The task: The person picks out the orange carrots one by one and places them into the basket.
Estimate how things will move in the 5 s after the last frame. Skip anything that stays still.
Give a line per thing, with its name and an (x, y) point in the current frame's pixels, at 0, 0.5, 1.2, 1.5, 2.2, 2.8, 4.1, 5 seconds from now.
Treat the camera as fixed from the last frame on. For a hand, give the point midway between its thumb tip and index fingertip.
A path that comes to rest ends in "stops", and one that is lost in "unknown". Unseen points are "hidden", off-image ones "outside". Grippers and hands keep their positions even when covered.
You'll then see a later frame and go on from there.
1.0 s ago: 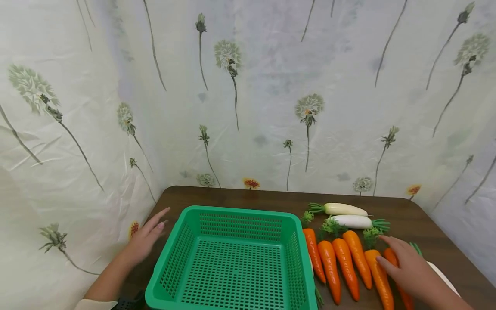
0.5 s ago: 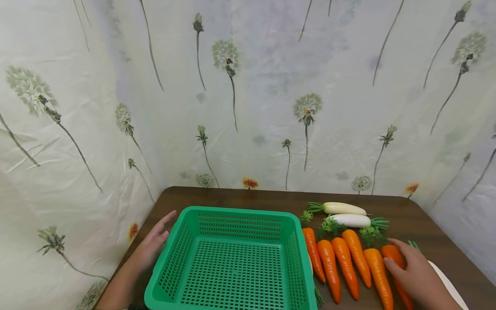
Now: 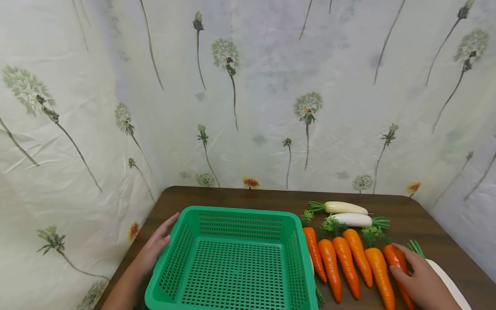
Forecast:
dark orange carrot: (398, 274) (398, 274) (398, 272) (399, 272) (394, 269) (387, 268) (349, 265) (326, 258)
right hand: (393, 249) (392, 252) (394, 254) (396, 254) (395, 251) (390, 246) (358, 245) (336, 237)

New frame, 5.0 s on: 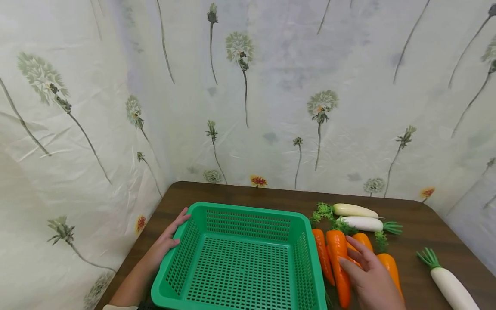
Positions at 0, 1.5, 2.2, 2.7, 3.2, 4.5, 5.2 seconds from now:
dark orange carrot: (339, 263) (309, 245) (284, 236) (267, 239) (257, 237) (233, 237) (224, 236)
right hand: (347, 240) (318, 223) (294, 214) (277, 216) (266, 215) (243, 216) (236, 216)

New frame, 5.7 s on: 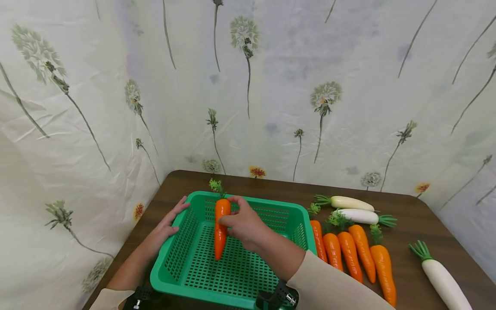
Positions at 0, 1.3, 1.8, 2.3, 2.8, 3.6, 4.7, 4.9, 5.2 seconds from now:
dark orange carrot: (222, 226) (205, 238) (203, 242) (194, 255) (201, 256) stops
right hand: (233, 207) (219, 218) (217, 220) (216, 224) (216, 224) (220, 215) (266, 212) (277, 213) (295, 212)

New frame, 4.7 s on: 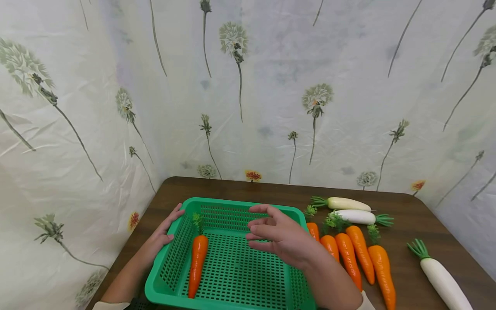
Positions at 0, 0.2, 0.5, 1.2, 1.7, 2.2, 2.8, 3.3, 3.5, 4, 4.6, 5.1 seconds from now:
right hand: (261, 215) (272, 217) (290, 215) (315, 215) (328, 221) (347, 230) (362, 237) (374, 238) (378, 238) (382, 243) (380, 248) (380, 249)

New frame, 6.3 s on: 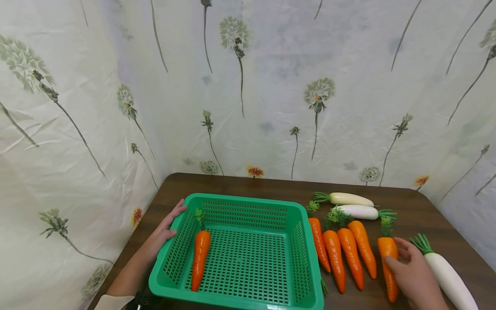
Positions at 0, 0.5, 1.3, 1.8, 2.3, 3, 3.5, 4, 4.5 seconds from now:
light orange carrot: (389, 266) (388, 264) (385, 258) (372, 254) (360, 251) (347, 253) (341, 252) (334, 251) (328, 251)
right hand: (393, 241) (394, 239) (391, 232) (379, 228) (368, 227) (356, 227) (348, 226) (343, 224) (337, 223)

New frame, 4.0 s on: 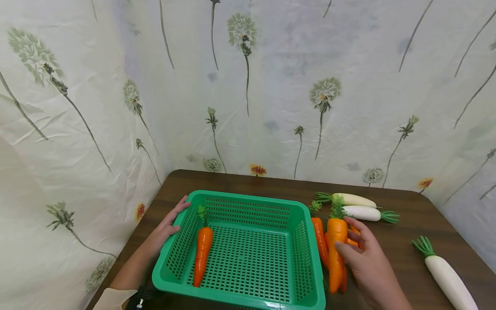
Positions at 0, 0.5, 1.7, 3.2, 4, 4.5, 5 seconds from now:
light orange carrot: (336, 251) (331, 251) (311, 246) (284, 229) (261, 223) (249, 224) (240, 225)
right hand: (345, 225) (340, 223) (320, 219) (293, 206) (271, 201) (259, 203) (249, 204)

